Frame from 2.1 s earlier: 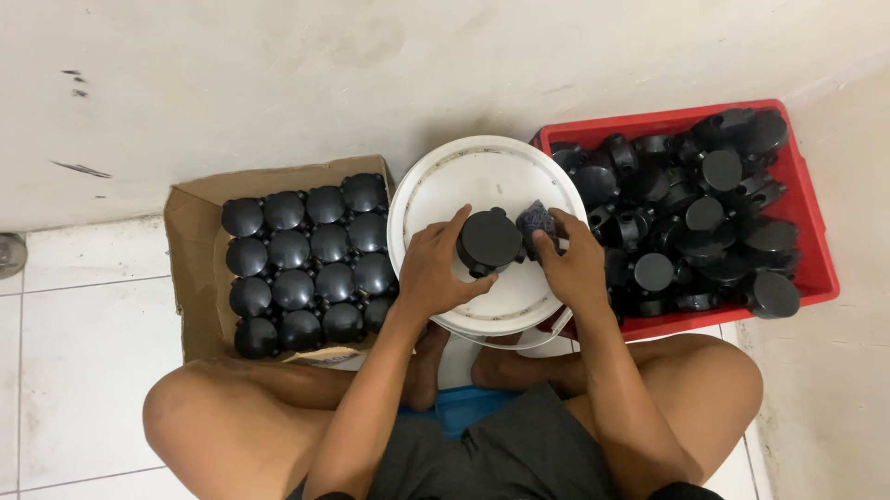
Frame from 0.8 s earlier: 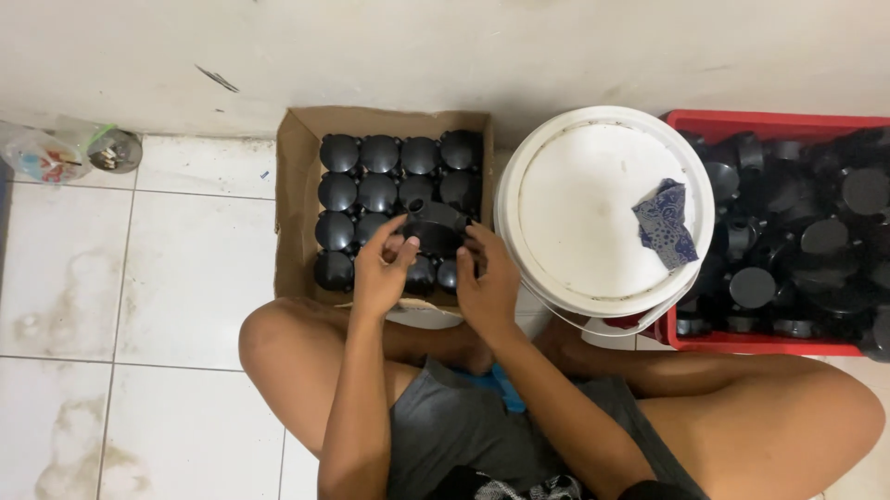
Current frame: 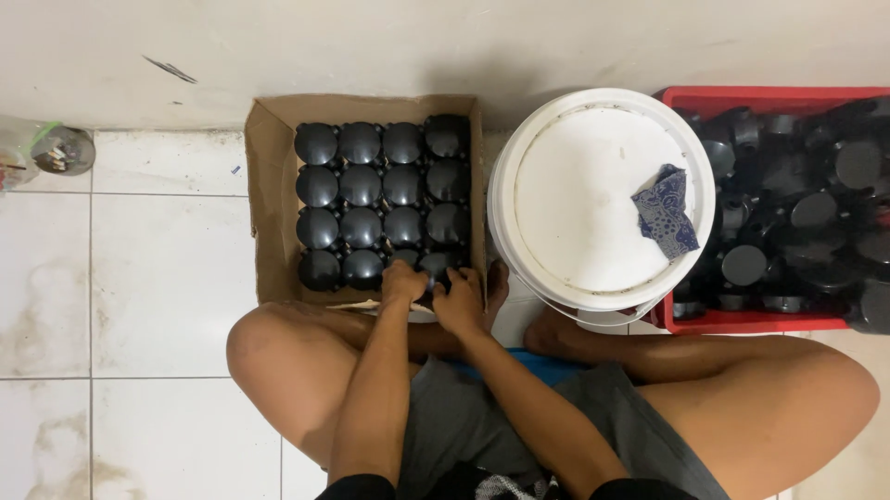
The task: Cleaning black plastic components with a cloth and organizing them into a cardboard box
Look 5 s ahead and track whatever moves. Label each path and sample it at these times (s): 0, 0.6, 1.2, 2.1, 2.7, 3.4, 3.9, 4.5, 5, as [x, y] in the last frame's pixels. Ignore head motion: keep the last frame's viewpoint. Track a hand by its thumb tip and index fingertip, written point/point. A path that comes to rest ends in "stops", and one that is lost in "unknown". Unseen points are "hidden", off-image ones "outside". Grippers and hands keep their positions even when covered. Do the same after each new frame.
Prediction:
black round plastic junction box: hidden hidden hidden hidden hidden hidden [751, 249] [811, 225] [634, 207]
left hand: [422, 274]/[416, 280] [430, 268]/[423, 272] [431, 261]/[423, 269] [699, 218]/[704, 189] [763, 259]/[765, 232] [716, 248]/[712, 248] [752, 249]/[754, 230] [794, 223]/[802, 196] [604, 211]/[595, 189]
right hand: [438, 284]/[452, 268] [441, 275]/[454, 262] [445, 278]/[453, 258] [807, 248]/[811, 224] [748, 250]/[756, 252] [741, 243]/[725, 262] [752, 260]/[759, 261] [816, 241]/[837, 234] [652, 235]/[669, 215]

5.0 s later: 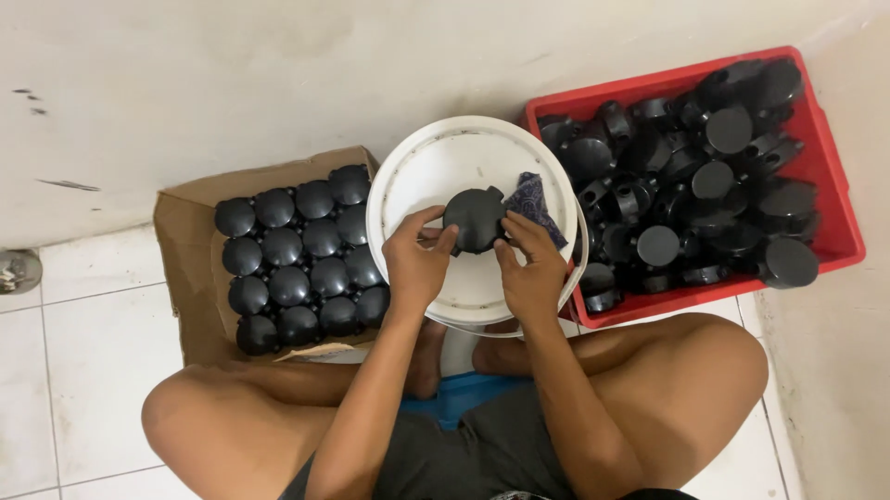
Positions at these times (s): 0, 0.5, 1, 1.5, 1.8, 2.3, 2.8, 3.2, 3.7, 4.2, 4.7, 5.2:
black round plastic junction box: [476, 219] [457, 230] [460, 230] [465, 235] [460, 238] [460, 233] [460, 231] [463, 235] [471, 231] [466, 228] [464, 231] [466, 239]
blue patterned cloth: [533, 208] [525, 208] [535, 209] [547, 203] [470, 240] [469, 229] [466, 218] [482, 243] [472, 244] [469, 223] [474, 225] [476, 234]
left hand: [452, 229]/[439, 210] [453, 240]/[428, 202] [469, 271]/[446, 201] [467, 270]/[446, 204] [458, 263]/[443, 199] [448, 263]/[435, 193] [456, 262]/[438, 190] [444, 268]/[435, 189] [456, 260]/[434, 187] [452, 265]/[433, 190] [464, 271]/[437, 192] [460, 269]/[441, 193]
right hand: [499, 242]/[505, 220] [519, 233]/[523, 216] [527, 252]/[534, 237] [559, 211]/[562, 210] [474, 265]/[471, 247] [434, 283]/[440, 234] [439, 267]/[440, 221] [468, 284]/[478, 235] [447, 300]/[448, 251] [440, 275]/[444, 228] [472, 235]/[474, 201] [473, 259]/[479, 213]

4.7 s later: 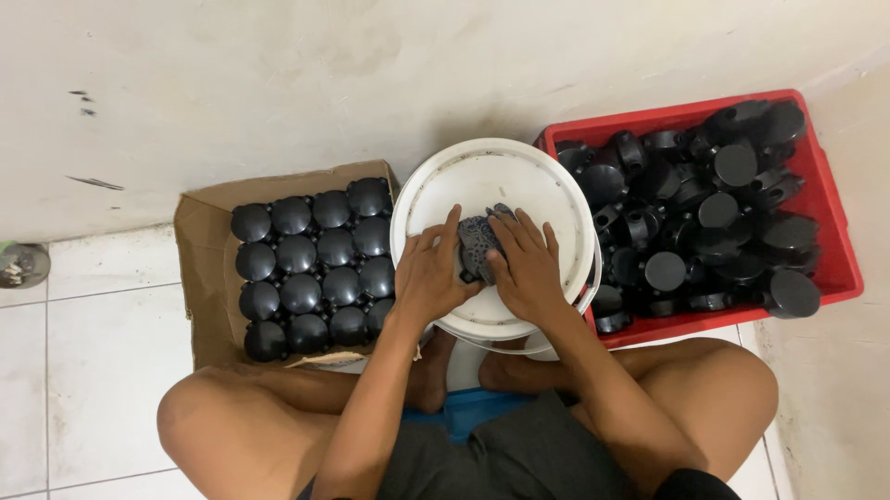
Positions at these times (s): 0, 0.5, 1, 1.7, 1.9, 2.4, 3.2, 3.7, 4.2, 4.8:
blue patterned cloth: [487, 242] [490, 251] [495, 253] [501, 255] [499, 246] [499, 239] [507, 251] [501, 240] stops
left hand: [479, 286]/[457, 208] [475, 284]/[460, 209] [477, 285]/[460, 208] [478, 284]/[470, 219] [478, 283]/[471, 221] [487, 282]/[474, 228] [490, 283]/[471, 226] stops
right hand: [489, 251]/[491, 219] [489, 275]/[497, 231] [485, 284]/[510, 232] [501, 279]/[519, 243] [497, 266]/[517, 231] [505, 252]/[516, 227] [506, 262]/[517, 233] [499, 252]/[511, 226] [497, 250]/[509, 224] [503, 258]/[516, 231]

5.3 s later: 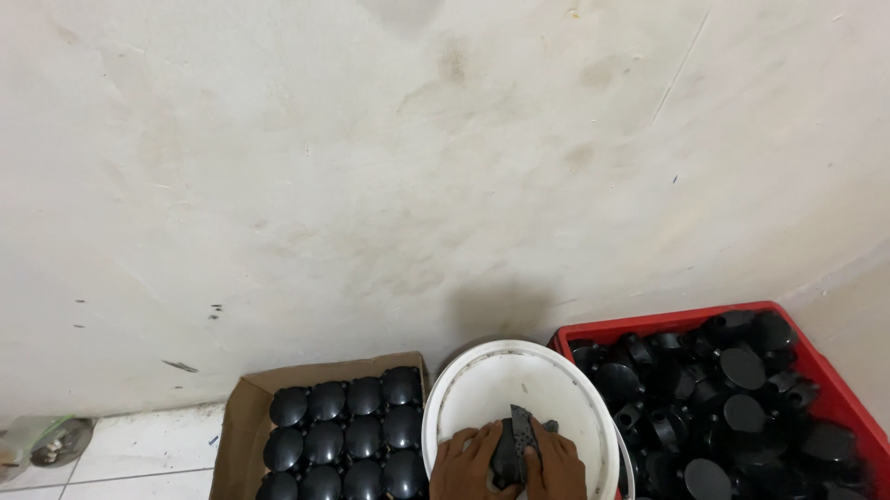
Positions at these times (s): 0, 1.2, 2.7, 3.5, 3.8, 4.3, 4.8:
blue patterned cloth: [524, 435] [515, 435] [552, 464] [559, 460] [566, 454] [524, 435] [526, 432]
left hand: [518, 479]/[499, 420] [500, 479]/[486, 411] [525, 485]/[497, 428] [523, 478]/[498, 435] stops
right hand: [526, 445]/[532, 416] [499, 477]/[486, 437] [551, 489]/[550, 456] [545, 451]/[549, 437] [551, 471]/[545, 446] [509, 478]/[499, 452] [508, 473]/[501, 442]

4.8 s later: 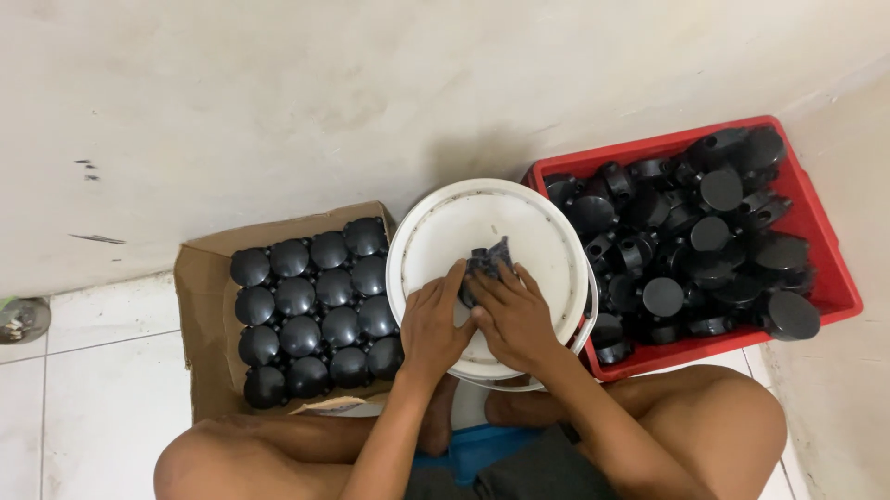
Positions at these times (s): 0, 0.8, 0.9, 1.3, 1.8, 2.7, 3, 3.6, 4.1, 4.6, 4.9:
blue patterned cloth: [491, 267] [517, 287] [519, 286] [517, 289] [518, 307] [505, 305] [523, 299] [477, 290] [511, 255] [505, 254] [510, 275]
left hand: [484, 308]/[463, 260] [480, 313]/[478, 278] [483, 310]/[478, 280] [486, 311]/[479, 288] [489, 309]/[474, 284] [470, 309]/[464, 267] [465, 310]/[466, 267] [462, 308]/[470, 275] [478, 304]/[468, 277] [480, 301]/[465, 274] [477, 298]/[442, 259]
right hand: [472, 306]/[465, 278] [502, 312]/[517, 276] [507, 307]/[518, 274] [504, 304]/[520, 274] [510, 313]/[516, 300] [500, 299]/[509, 274] [517, 285]/[526, 268] [466, 331]/[455, 316] [521, 290]/[511, 260] [500, 302]/[500, 261] [499, 295]/[512, 258]

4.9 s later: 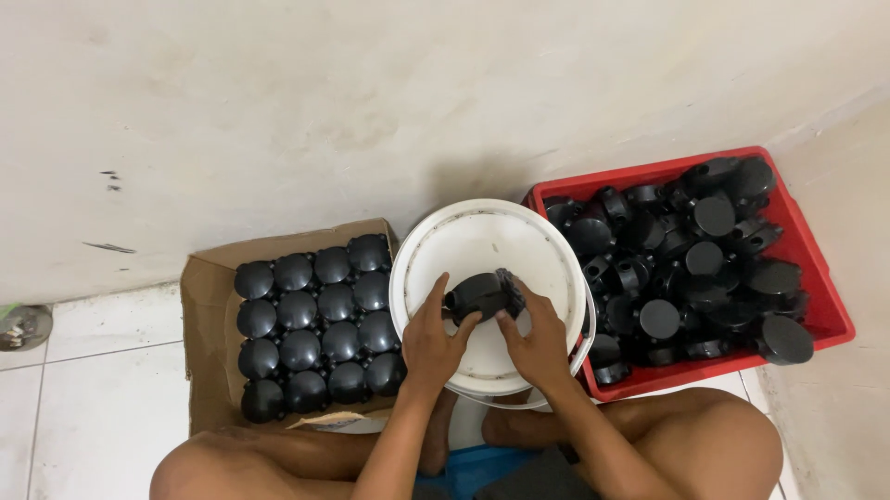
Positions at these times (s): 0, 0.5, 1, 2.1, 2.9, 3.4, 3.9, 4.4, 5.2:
black round plastic junction box: [478, 297] [482, 299] [482, 299] [484, 304] [483, 299] [482, 303] [479, 304] [480, 308] [499, 319]
blue patterned cloth: [510, 292] [544, 302] [501, 289] [494, 290] [496, 285] [496, 291] [502, 299] [491, 302] [488, 291]
left hand: [478, 313]/[445, 274] [482, 313]/[447, 267] [489, 335]/[459, 275] [483, 333]/[459, 279] [473, 327]/[459, 277] [468, 331]/[457, 278] [474, 330]/[457, 277] [471, 324]/[460, 280] [488, 338]/[480, 292]
right hand: [499, 311]/[512, 276] [575, 274]/[551, 269] [486, 325]/[476, 298] [477, 327]/[481, 283] [473, 322]/[480, 277] [472, 334]/[477, 287] [481, 344]/[489, 296] [467, 362]/[463, 316] [496, 278]/[481, 295]

